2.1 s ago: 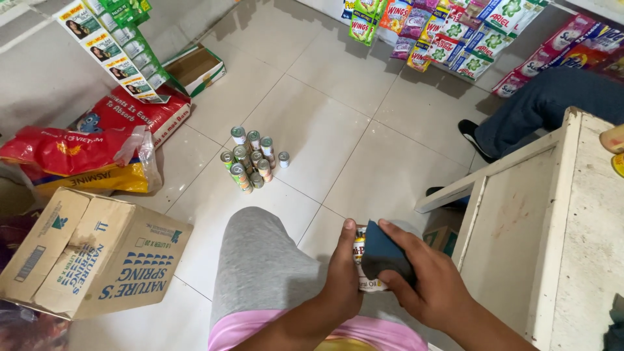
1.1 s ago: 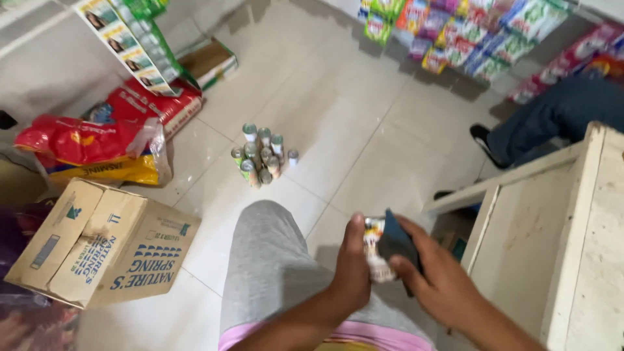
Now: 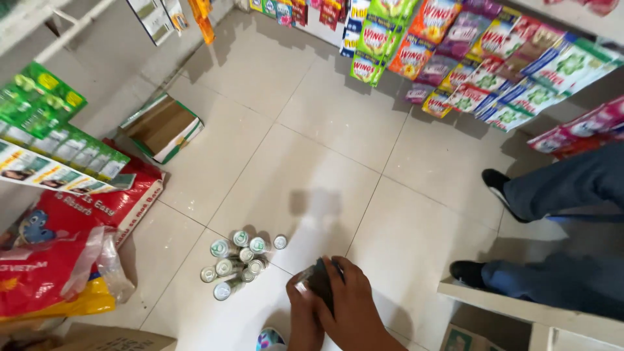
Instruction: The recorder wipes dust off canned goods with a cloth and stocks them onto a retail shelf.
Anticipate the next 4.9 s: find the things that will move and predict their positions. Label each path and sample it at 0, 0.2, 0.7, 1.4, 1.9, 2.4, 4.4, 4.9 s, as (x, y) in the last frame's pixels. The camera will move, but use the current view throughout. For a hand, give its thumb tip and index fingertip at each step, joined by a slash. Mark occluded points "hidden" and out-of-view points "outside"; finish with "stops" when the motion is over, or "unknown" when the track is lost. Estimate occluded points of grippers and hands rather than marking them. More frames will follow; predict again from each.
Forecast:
white-labelled mackerel can: (307, 286) (297, 303) (285, 295) outside outside outside outside outside
dark grey and blue wiping pad: (321, 280) (313, 309) outside outside outside outside outside outside
left hand: (303, 288)/(306, 273) (310, 303)/(304, 284) outside/(303, 247) outside outside outside outside unknown
right hand: (315, 297)/(328, 260) (310, 334)/(323, 269) outside/(297, 221) outside outside outside unknown

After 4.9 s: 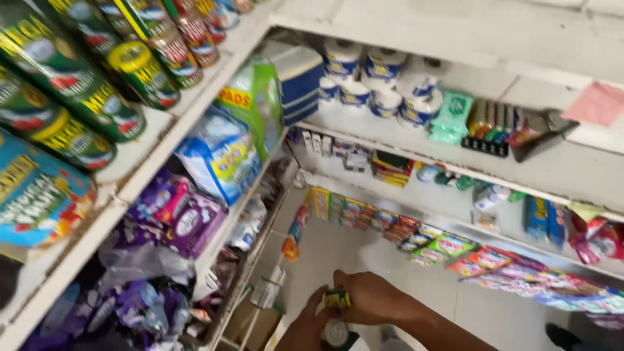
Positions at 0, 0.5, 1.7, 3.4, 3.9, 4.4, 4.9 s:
white-labelled mackerel can: (335, 349) outside outside outside outside outside outside
small green and yellow can: (337, 299) hidden outside hidden hidden hidden hidden
right hand: (340, 317)/(340, 296) outside outside outside outside outside outside

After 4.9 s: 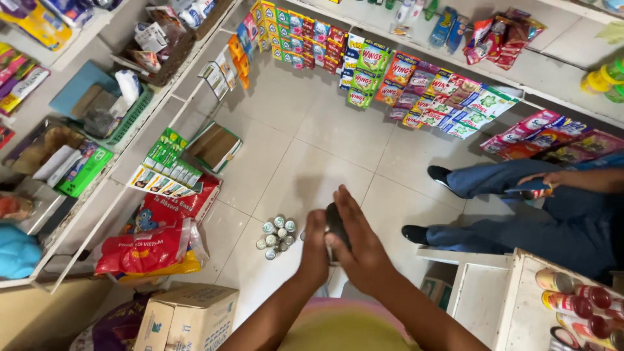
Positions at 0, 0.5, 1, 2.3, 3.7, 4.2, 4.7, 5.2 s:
white-labelled mackerel can: (330, 239) (327, 231) (333, 236) (344, 219) (344, 220) (336, 247) (344, 344) outside
dark grey and blue wiping pad: (336, 228) (336, 235) (343, 240) (351, 227) (344, 214) (339, 247) outside outside
left hand: (317, 213)/(334, 215) (311, 209)/(329, 213) (319, 214)/(339, 220) (329, 203)/(348, 210) (334, 206)/(339, 212) (327, 239)/(337, 242) (336, 331)/(349, 333) (342, 350)/(352, 345)
right hand: (330, 237)/(338, 195) (333, 249)/(338, 211) (340, 248)/(344, 209) (352, 241)/(353, 203) (346, 217)/(345, 196) (340, 258)/(338, 239) outside/(347, 338) outside

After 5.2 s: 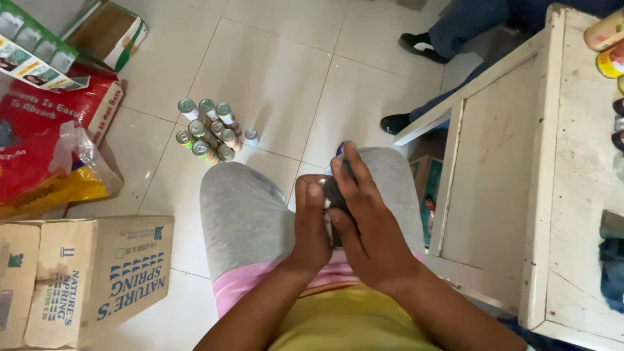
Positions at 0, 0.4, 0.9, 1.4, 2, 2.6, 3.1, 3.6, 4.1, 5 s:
white-labelled mackerel can: (331, 210) (340, 227) (334, 213) (334, 208) (342, 211) (340, 209) (317, 201) (314, 199) (320, 205) (331, 215)
dark grey and blue wiping pad: (337, 192) (341, 202) (338, 190) (339, 186) (352, 190) (350, 189) (329, 204) (337, 210) (341, 197) (334, 197)
left hand: (314, 191)/(331, 191) (316, 196)/(333, 195) (318, 181)/(330, 186) (311, 186)/(324, 186) (322, 187)/(339, 185) (318, 190)/(328, 184) (291, 182)/(331, 176) (283, 181)/(319, 168) (310, 174)/(348, 167) (305, 186)/(328, 183)
right hand: (337, 217)/(333, 166) (341, 205)/(336, 160) (336, 192)/(335, 149) (334, 191)/(335, 145) (346, 194)/(358, 142) (346, 199)/(354, 144) (328, 226)/(313, 190) (329, 239)/(330, 189) (334, 220)/(322, 189) (332, 212)/(336, 157)

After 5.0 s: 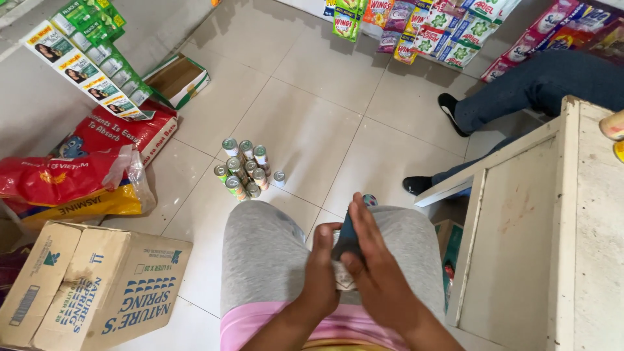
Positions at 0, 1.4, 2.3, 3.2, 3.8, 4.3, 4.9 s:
white-labelled mackerel can: (342, 260) (339, 255) (356, 253) (375, 235) (368, 240) (349, 233) (360, 241)
dark grey and blue wiping pad: (347, 242) (346, 243) (374, 252) (396, 223) (382, 229) (372, 245) (374, 234)
left hand: (322, 228)/(344, 229) (319, 228)/(340, 227) (333, 222)/(360, 224) (354, 205)/(382, 209) (344, 213)/(365, 212) (326, 211)/(349, 206) (334, 216)/(365, 216)
right hand: (343, 255)/(354, 205) (343, 259)/(357, 207) (365, 275)/(362, 228) (387, 226)/(396, 200) (379, 238)/(382, 214) (369, 257)/(373, 237) (372, 243)/(374, 227)

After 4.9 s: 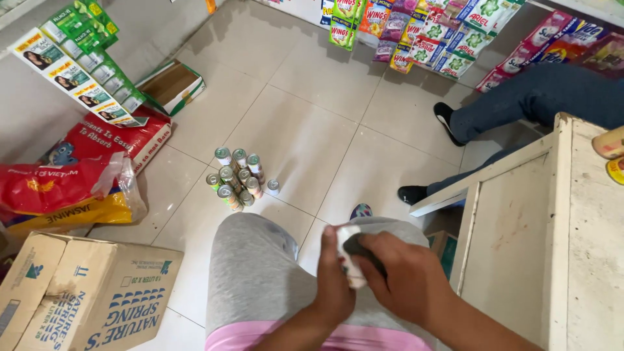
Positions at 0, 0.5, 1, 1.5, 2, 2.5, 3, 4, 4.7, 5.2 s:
white-labelled mackerel can: (351, 256) (345, 248) (335, 244) (347, 259) (369, 269) (372, 269) (352, 252) (367, 262) (372, 266) (351, 251)
dark grey and blue wiping pad: (364, 253) (362, 263) (357, 273) (365, 264) (383, 245) (381, 248) (370, 266) (383, 244) (386, 241) (371, 267)
left hand: (324, 231)/(356, 230) (314, 224)/(346, 223) (304, 218)/(340, 220) (326, 229)/(354, 228) (346, 233)/(380, 239) (343, 233)/(374, 238) (322, 221)/(361, 224) (344, 226)/(374, 229) (343, 231)/(376, 233) (322, 222)/(361, 224)
right hand: (362, 262)/(364, 245) (356, 275)/(355, 252) (351, 285)/(350, 259) (359, 276)/(360, 250) (372, 251)/(374, 228) (373, 254)/(373, 231) (362, 273)/(357, 252) (375, 249)/(374, 225) (378, 247)/(374, 222) (363, 278)/(356, 254)

